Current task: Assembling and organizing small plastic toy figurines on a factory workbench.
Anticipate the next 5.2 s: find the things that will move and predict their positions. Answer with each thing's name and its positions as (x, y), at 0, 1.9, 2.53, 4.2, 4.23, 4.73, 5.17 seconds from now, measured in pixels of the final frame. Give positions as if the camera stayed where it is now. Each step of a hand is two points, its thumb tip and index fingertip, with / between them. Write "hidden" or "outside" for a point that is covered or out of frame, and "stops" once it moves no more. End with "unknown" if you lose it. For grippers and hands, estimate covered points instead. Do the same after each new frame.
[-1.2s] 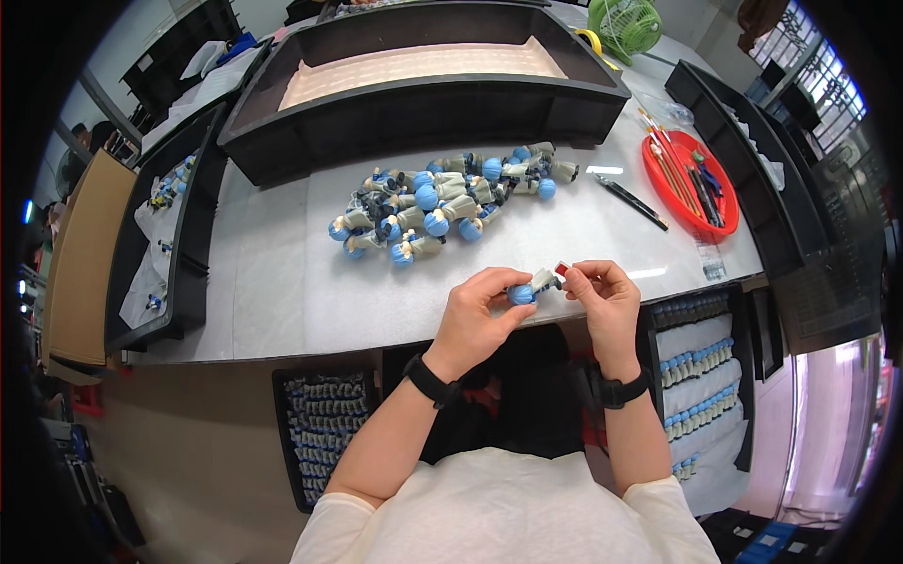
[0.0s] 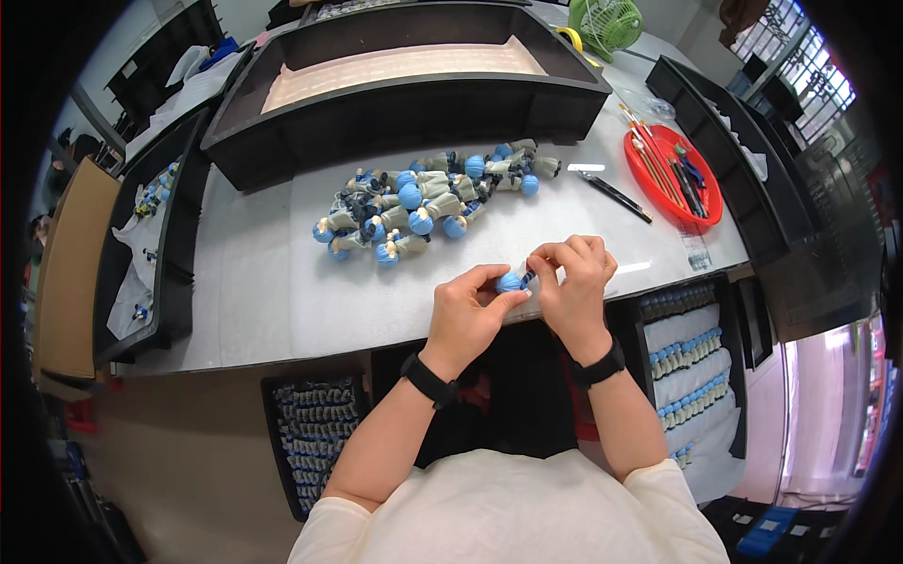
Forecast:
blue-haired toy figurine: (542, 166) (542, 166) (542, 166) (542, 166) (542, 166) (572, 173) (497, 266)
left hand: (519, 298)/(509, 273) (526, 294)/(512, 273) (505, 295)/(503, 255) (499, 293)/(506, 280) (499, 293)/(507, 280) (509, 291)/(516, 281) (477, 260)/(483, 239)
right hand: (539, 261)/(539, 263) (557, 226)/(558, 226) (544, 271)/(526, 267) (678, 271)/(677, 251) (660, 254)/(659, 233) (580, 182)/(589, 174) (524, 276)/(523, 257)

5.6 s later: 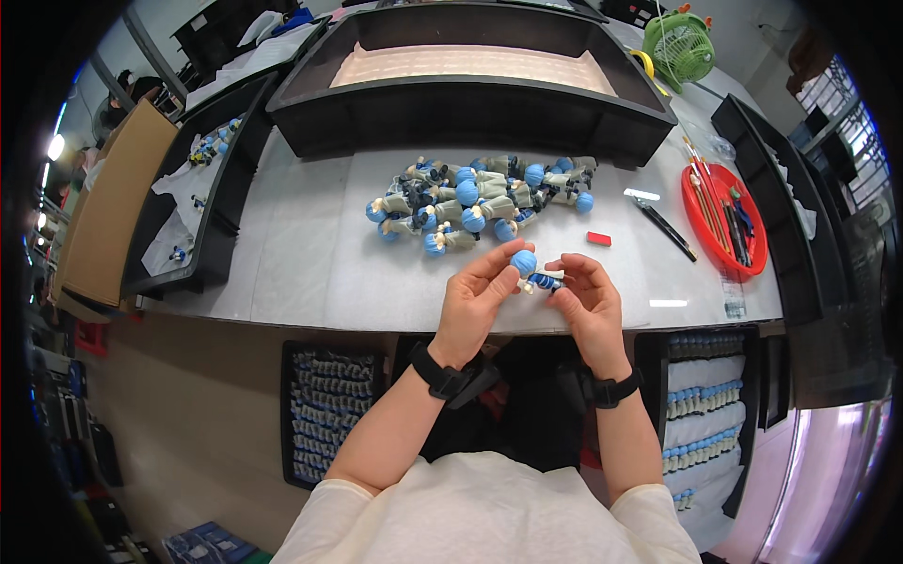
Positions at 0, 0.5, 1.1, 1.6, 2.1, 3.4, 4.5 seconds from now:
blue-haired toy figurine: (538, 275) (538, 269) (562, 291) (717, 484) hidden hidden hidden
blue-haired toy figurine: (577, 165) (577, 165) hidden hidden hidden (582, 252) (537, 272)
left hand: (517, 274)/(523, 244) (513, 265)/(526, 245) (509, 289)/(521, 266) (477, 257)/(487, 243) (477, 265)/(484, 249) (529, 273)/(537, 256) (520, 271)/(528, 253)
right hand: (557, 291)/(562, 258) (555, 304)/(576, 254) (556, 305)/(557, 282) (717, 481)/(724, 481) (686, 491)/(690, 491) (591, 273)/(600, 242) (562, 309)/(580, 258)

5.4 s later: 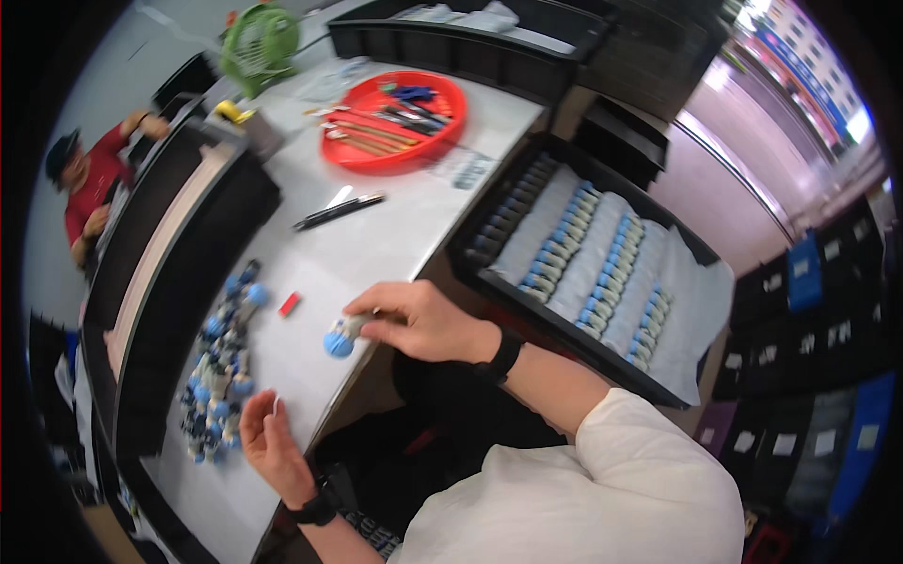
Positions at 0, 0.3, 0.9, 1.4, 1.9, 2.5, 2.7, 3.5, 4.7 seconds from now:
blue-haired toy figurine: (346, 333) (664, 248) hidden hidden hidden hidden hidden hidden (667, 291)
blue-haired toy figurine: (247, 275) (247, 275) (247, 275) (247, 275) (253, 252) (275, 390) (279, 399) (277, 396) (676, 279)
left hand: (268, 418)/(254, 398) (257, 413)/(250, 393) (257, 418)/(249, 400) (298, 403)/(292, 387) (305, 395)/(299, 378) (262, 401)/(259, 373) (271, 401)/(261, 376) (279, 400)/(259, 380) (256, 411)/(245, 394)
right hand: (367, 333)/(356, 313) (663, 255)/(668, 247) (663, 283)/(667, 275) (376, 236)/(356, 220) (272, 240)/(267, 229) (294, 369)/(286, 365) (306, 399)/(285, 365) (312, 395)/(281, 364) (678, 282)/(681, 276)

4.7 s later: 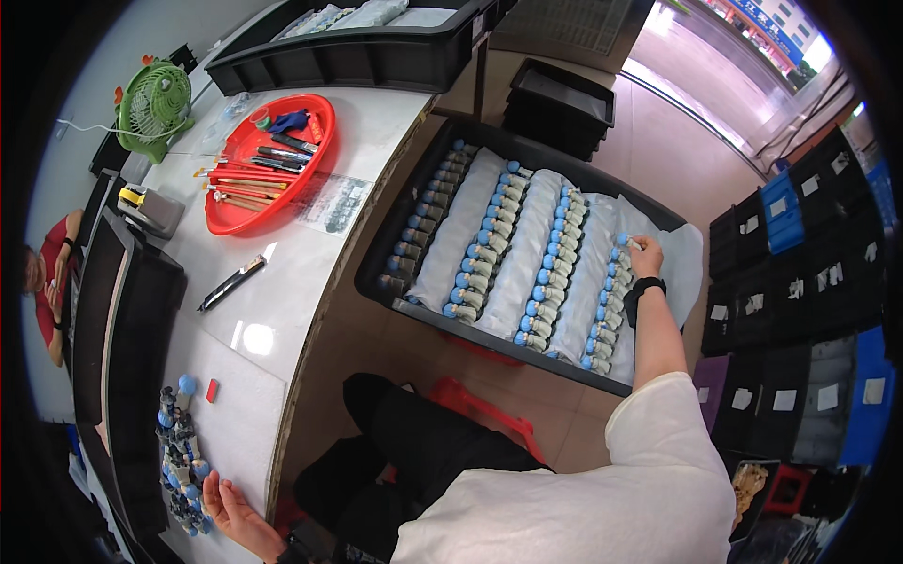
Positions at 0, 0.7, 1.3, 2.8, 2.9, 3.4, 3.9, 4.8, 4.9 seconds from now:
blue-haired toy figurine: (183, 399) (183, 399) (191, 372) (229, 468) (225, 470) (223, 467) (241, 458) (629, 236) (627, 235)
left hand: (219, 489)/(206, 476) (237, 479)/(226, 468) (243, 472)/(232, 460) (225, 482)/(214, 461) (224, 484)/(210, 463) (225, 480)/(212, 463) (237, 488)/(214, 472) (220, 487)/(215, 475) (219, 490)/(208, 476)
right hand: (632, 247)/(635, 238) (422, 202)/(410, 185) (208, 361)/(175, 346) (222, 452)/(221, 447) (230, 459)/(216, 442) (240, 466)/(209, 433) (251, 451)/(232, 436) (632, 237)/(633, 231) (628, 235)/(631, 228)

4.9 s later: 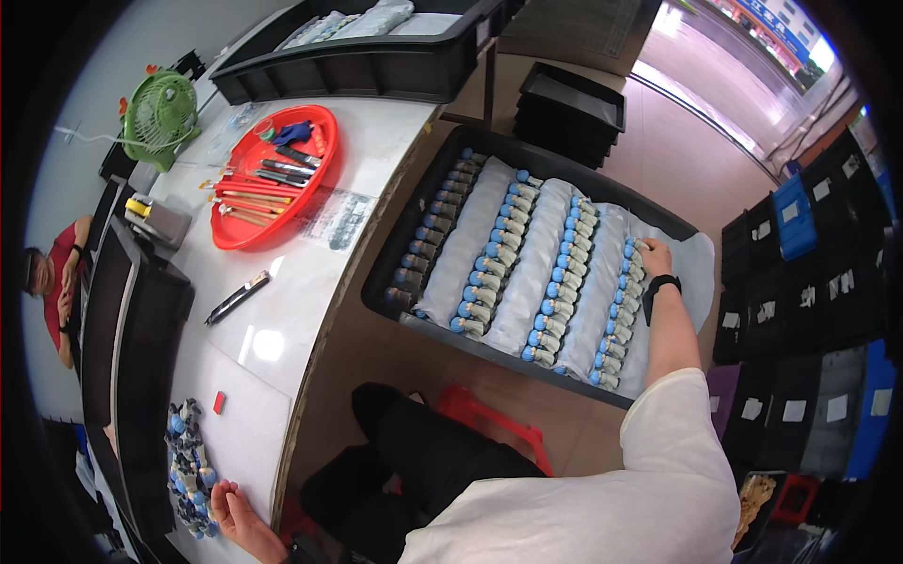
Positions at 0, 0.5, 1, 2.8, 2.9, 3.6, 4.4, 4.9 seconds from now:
blue-haired toy figurine: (182, 420) (182, 420) (190, 407) (255, 432) (272, 395) (637, 235) stops
left hand: (226, 499)/(215, 485) (244, 489)/(234, 478) (248, 486)/(239, 473) (232, 503)/(223, 488) (229, 508)/(221, 493) (223, 505)/(217, 491) (224, 498)/(220, 486) (227, 500)/(223, 487)
right hand: (640, 246)/(643, 239) (445, 208)/(433, 191) (203, 405)/(172, 388) (281, 417)/(265, 402) (296, 387)/(279, 371) (640, 235)/(640, 230) (624, 359)/(612, 358) (626, 325)/(619, 309)

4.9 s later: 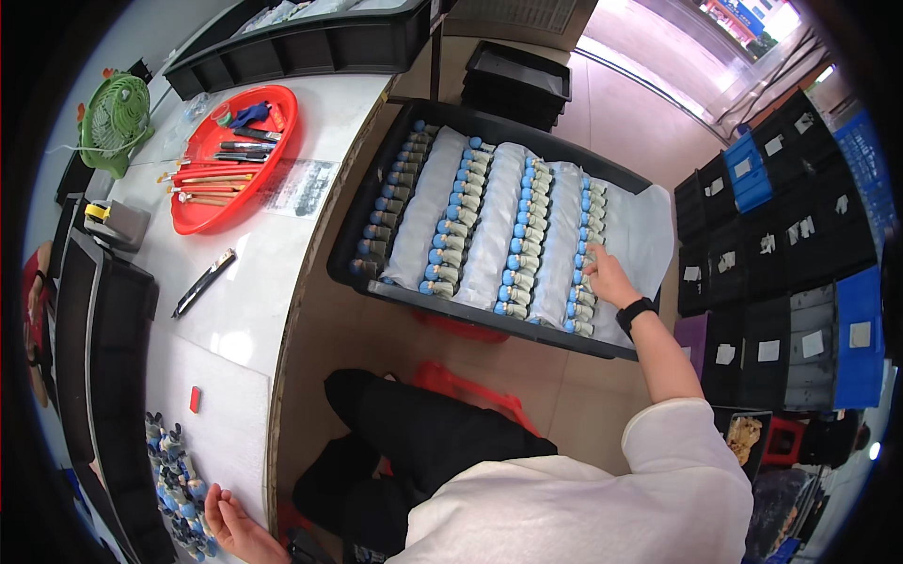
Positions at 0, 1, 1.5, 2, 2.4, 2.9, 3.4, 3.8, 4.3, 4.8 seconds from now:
blue-haired toy figurine: hidden hidden hidden (171, 451) (170, 425) (219, 489) (222, 487) (222, 486) (228, 479) (478, 166)
left hand: (219, 504)/(213, 492) (223, 506)/(215, 494) (224, 511)/(214, 498) (236, 490)/(225, 477) (239, 479)/(229, 466) (215, 501)/(207, 475) (218, 502)/(201, 481) (223, 492)/(204, 476) (237, 488)/(210, 478) (225, 509)/(213, 495)
right hand: (593, 275)/(584, 260) (588, 216)/(594, 191) (584, 201)/(587, 182) (243, 330)/(211, 323) (177, 414)/(166, 406) (242, 481)/(206, 468) (235, 470)/(209, 448) (242, 475)/(202, 443) (233, 474)/(223, 459) (487, 176)/(485, 163)

